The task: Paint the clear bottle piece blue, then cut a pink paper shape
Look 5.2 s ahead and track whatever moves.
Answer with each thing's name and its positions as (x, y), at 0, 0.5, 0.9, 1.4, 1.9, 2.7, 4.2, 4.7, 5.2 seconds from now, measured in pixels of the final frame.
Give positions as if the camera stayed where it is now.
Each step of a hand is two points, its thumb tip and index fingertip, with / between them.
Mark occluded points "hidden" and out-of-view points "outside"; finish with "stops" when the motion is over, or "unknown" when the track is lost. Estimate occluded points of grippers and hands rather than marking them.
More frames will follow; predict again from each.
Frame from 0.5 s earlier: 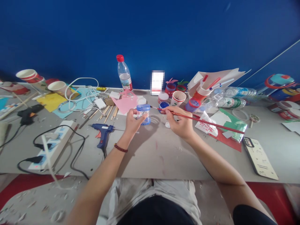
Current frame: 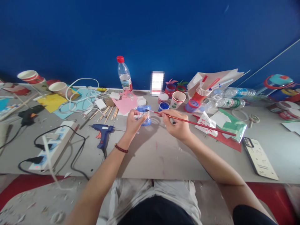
long red paintbrush: (192, 123) (191, 127) (185, 128) (178, 139) (186, 138) (184, 140) (183, 141) (180, 139) (178, 141)
left hand: (147, 115)/(139, 115) (147, 117)/(138, 115) (146, 116)/(137, 114) (147, 119)/(140, 114) (145, 117)/(138, 113) (145, 117)/(140, 109) (145, 117)/(146, 110) stops
right hand: (164, 115)/(159, 116) (162, 118)/(156, 118) (161, 117)/(156, 118) (157, 122)/(151, 121) (163, 121)/(157, 122) (160, 123)/(155, 124) (160, 123)/(157, 125) (160, 122)/(157, 125) (160, 121)/(154, 121)

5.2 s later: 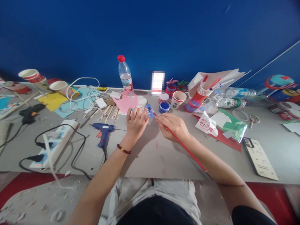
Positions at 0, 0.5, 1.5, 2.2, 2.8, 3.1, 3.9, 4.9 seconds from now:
long red paintbrush: (179, 141) (179, 141) (186, 134) (190, 130) (193, 131) (196, 127) (205, 119) (209, 110)
left hand: (146, 117)/(147, 110) (146, 117)/(147, 109) (147, 118)/(152, 111) (146, 117)/(149, 110) (146, 117)/(151, 110) (147, 117)/(153, 110) (148, 118)/(155, 112) (150, 117)/(155, 114)
right hand: (160, 121)/(155, 121) (161, 122)/(154, 120) (163, 117)/(159, 117) (163, 119)/(161, 122) (165, 118)/(163, 123) (166, 117)/(163, 121) (168, 114)/(165, 120) (171, 112)/(171, 124)

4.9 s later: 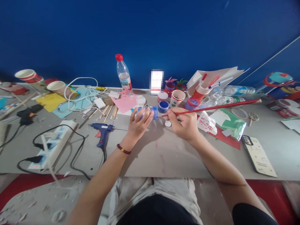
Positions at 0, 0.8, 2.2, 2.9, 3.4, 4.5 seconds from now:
long red paintbrush: (207, 109) (207, 109) (210, 116) (204, 118) (185, 119) (167, 118)
left hand: (149, 116)/(154, 113) (149, 118)/(155, 115) (149, 119)/(154, 113) (141, 110)/(144, 109) (142, 110)/(147, 108) (152, 117)/(152, 111)
right hand: (170, 111)/(170, 122) (171, 110)/(169, 118) (173, 108)/(167, 112) (177, 102)/(170, 100) (167, 107)/(166, 102) (152, 120)/(162, 110)

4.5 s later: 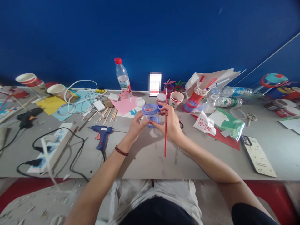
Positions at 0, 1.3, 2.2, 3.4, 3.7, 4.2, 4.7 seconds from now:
long red paintbrush: (166, 119) (202, 109) (190, 144) (195, 137) (199, 126) (190, 142) (197, 132)
right hand: (151, 121)/(161, 111) (165, 110)/(159, 111) (158, 123)/(153, 123) (160, 120)/(154, 120) (166, 113)/(160, 114) (157, 125)/(150, 124) (164, 116)/(158, 116)

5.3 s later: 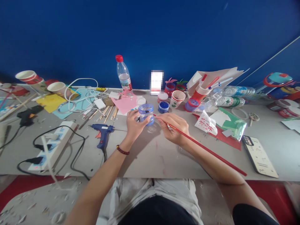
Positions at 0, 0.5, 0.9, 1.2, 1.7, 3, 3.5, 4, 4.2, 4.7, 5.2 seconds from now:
long red paintbrush: (195, 142) (195, 136) (199, 128) (200, 135) (206, 121) (208, 124) (177, 124) (177, 128) (172, 127) (167, 125) (168, 127)
left hand: (148, 117)/(145, 114) (148, 115)/(146, 114) (148, 115)/(145, 115) (148, 115)/(147, 115) (147, 114)/(146, 113) (146, 116)/(148, 113) (149, 120)/(150, 113) (148, 117)/(148, 109) (148, 117)/(150, 111) (153, 119)/(154, 113) (152, 120)/(153, 114)
right hand: (160, 121)/(154, 121) (161, 121)/(155, 120) (167, 113)/(161, 113) (162, 118)/(156, 119) (170, 111)/(163, 112) (173, 107)/(167, 105) (156, 119)/(165, 114) (155, 119)/(167, 113) (156, 117)/(167, 113) (155, 119)/(163, 115) (153, 120)/(162, 115)

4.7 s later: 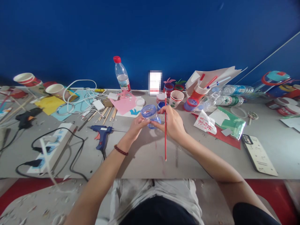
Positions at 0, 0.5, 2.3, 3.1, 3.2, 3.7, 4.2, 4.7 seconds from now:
clear bottle piece with blue paint: (150, 116) (151, 116) (146, 116) stops
long red paintbrush: (166, 126) (166, 127) (199, 131) (201, 127) (199, 126) (192, 141) (194, 133) (190, 140)
left hand: (151, 120)/(153, 113) (150, 120)/(152, 115) (147, 115)/(146, 116) (147, 115)/(144, 116) (148, 116)/(145, 116) (146, 118)/(143, 115) stops
right hand: (153, 119)/(162, 116) (151, 120)/(161, 115) (160, 117)/(155, 120) (166, 113)/(160, 115) (165, 113)/(160, 115) (157, 124)/(151, 125) (163, 115)/(158, 117) (156, 123)/(151, 124)

